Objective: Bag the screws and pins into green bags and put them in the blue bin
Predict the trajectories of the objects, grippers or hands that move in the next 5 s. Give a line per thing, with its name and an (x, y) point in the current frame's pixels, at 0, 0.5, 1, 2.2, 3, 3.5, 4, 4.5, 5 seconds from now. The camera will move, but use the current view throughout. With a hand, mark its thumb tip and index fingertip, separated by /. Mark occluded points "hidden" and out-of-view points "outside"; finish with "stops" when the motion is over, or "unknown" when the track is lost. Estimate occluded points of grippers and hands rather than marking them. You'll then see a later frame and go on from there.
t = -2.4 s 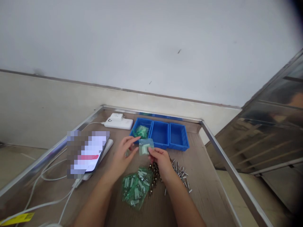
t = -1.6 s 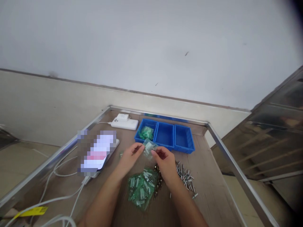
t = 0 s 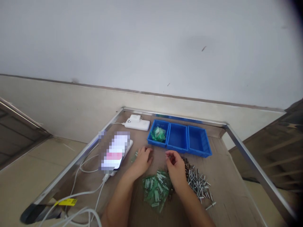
small green bag of pins: (136, 155) hidden hidden (160, 155) (163, 155) (164, 153) (165, 155) (163, 155) (164, 157)
left hand: (150, 158)/(153, 152) (149, 152)/(155, 151) (151, 162)/(151, 150) (154, 148)/(157, 147) (161, 158)/(163, 157) (159, 155)/(161, 153) (161, 157)/(163, 155) (155, 151)/(161, 145) (155, 156)/(163, 154)
right hand: (168, 157)/(167, 154) (124, 142)/(126, 136) (154, 147)/(153, 142) (163, 161)/(160, 159) (170, 159)/(166, 153) (169, 159)/(168, 152) (169, 159)/(167, 154) (169, 159)/(168, 158) (172, 157)/(169, 159)

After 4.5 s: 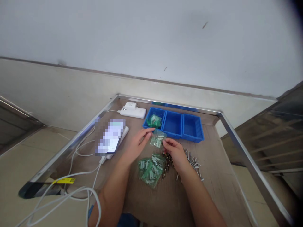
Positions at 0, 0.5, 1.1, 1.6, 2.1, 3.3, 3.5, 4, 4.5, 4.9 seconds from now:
small green bag of pins: (158, 139) (159, 141) (156, 134) (160, 140) (161, 138) (157, 122) stops
small green bag of pins: (151, 172) (151, 172) (151, 172) (151, 172) (151, 172) (153, 163) (158, 157) (168, 147) (162, 146) (162, 146)
small green bag of pins: hidden hidden hidden hidden hidden (147, 162) (151, 156) (152, 154) stops
left hand: (150, 135)/(155, 130) (150, 140)/(157, 138) (153, 137)/(154, 135) (154, 139)/(158, 138) (157, 142)/(159, 136) (149, 138)/(151, 136) (150, 139)/(151, 137) (159, 154)/(159, 143) (159, 155)/(160, 142) (157, 144)/(157, 142)
right hand: (163, 142)/(163, 142) (166, 140)/(163, 143) (162, 143)/(161, 139) (164, 143)/(162, 140) (162, 143)/(161, 139) (154, 164)/(155, 155) (162, 151)/(161, 150) (176, 141)/(174, 139) (166, 148)/(168, 143) (169, 145)/(170, 142)

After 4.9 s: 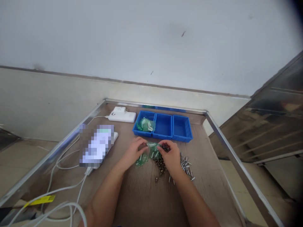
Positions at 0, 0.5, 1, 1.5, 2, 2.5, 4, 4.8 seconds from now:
small green bag of pins: (152, 150) (151, 145) (150, 140) (152, 145) (154, 149) (151, 146) (155, 147) (155, 140)
left hand: (148, 148)/(148, 147) (142, 140)/(148, 135) (145, 141)/(145, 141) (146, 143)/(150, 141) (148, 148)/(153, 142) (147, 143)/(149, 145) (148, 147)/(152, 144) (148, 146)/(149, 144)

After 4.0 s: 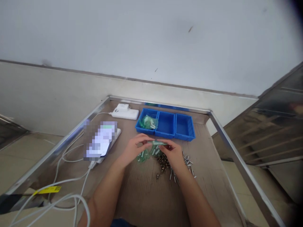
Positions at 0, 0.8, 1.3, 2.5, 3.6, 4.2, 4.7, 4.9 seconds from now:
small green bag of pins: (157, 144) (157, 137) (164, 124) (149, 121) (149, 121) hidden hidden hidden
small green bag of pins: (143, 156) (143, 156) (143, 156) (149, 139) (150, 139) (148, 123) stops
small green bag of pins: (155, 152) (155, 152) (155, 152) (155, 152) (155, 152) (155, 152) (157, 145) (154, 136)
left hand: (151, 144)/(155, 141) (151, 143)/(152, 140) (148, 144)/(148, 141) (150, 144)/(148, 131) (148, 141)/(149, 140) (152, 151)/(153, 141) (153, 149)/(157, 147) (151, 141)/(150, 146)
right hand: (160, 146)/(158, 141) (164, 142)/(163, 139) (166, 131)/(168, 127) (156, 145)/(157, 142) (158, 141)/(154, 140) (154, 129)/(158, 122) (162, 140)/(162, 138) (165, 139)/(165, 137)

